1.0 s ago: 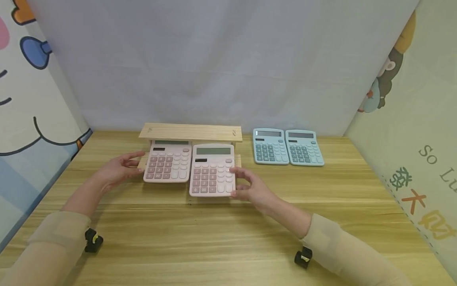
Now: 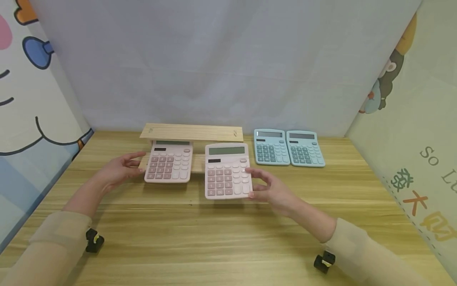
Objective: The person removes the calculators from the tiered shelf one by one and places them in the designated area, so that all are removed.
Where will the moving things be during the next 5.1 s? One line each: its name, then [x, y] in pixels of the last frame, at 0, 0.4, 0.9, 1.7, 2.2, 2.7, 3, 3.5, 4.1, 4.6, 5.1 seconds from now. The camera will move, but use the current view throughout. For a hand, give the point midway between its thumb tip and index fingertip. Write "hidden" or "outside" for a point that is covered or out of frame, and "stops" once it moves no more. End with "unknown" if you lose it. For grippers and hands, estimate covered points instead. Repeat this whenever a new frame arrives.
pink calculator: [228, 171] [239, 173] [254, 172] [272, 172] [277, 172] stops
right hand: [244, 181] [253, 183] [268, 182] [284, 182] [288, 181] [290, 181] [289, 181] [288, 180] [288, 181] [290, 181] [289, 176]

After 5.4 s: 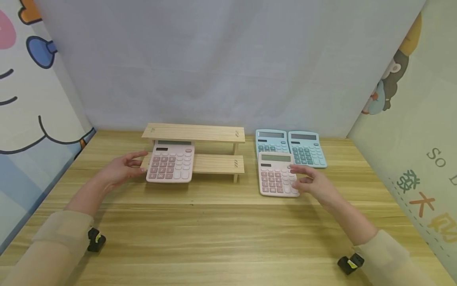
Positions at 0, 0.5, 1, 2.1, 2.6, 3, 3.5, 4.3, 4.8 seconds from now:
right hand: [285, 173] [271, 169] [256, 165] [222, 173] [209, 173] [202, 172] [195, 171] [190, 169] [191, 170]

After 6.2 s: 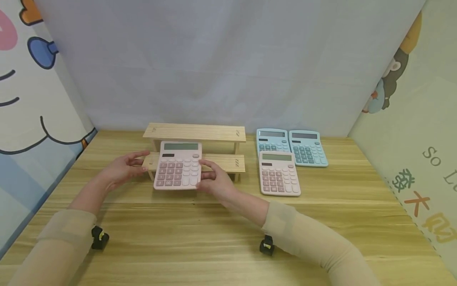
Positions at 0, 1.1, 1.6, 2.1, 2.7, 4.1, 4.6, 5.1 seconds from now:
pink calculator: [179, 165] [186, 168] [192, 168] [198, 163] [214, 151] [274, 144] [295, 148] [314, 151]
right hand: [197, 172] [206, 173] [212, 172] [218, 167] [233, 158] [290, 153] [311, 157] [327, 162]

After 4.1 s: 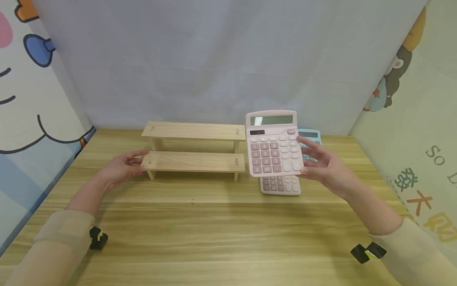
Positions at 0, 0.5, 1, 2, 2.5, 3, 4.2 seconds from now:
pink calculator: [274, 143] [296, 147] [314, 150] [325, 163] [324, 167] [322, 170] [317, 172]
right hand: [291, 153] [312, 157] [329, 161] [338, 169] [336, 172] [333, 175] [326, 177]

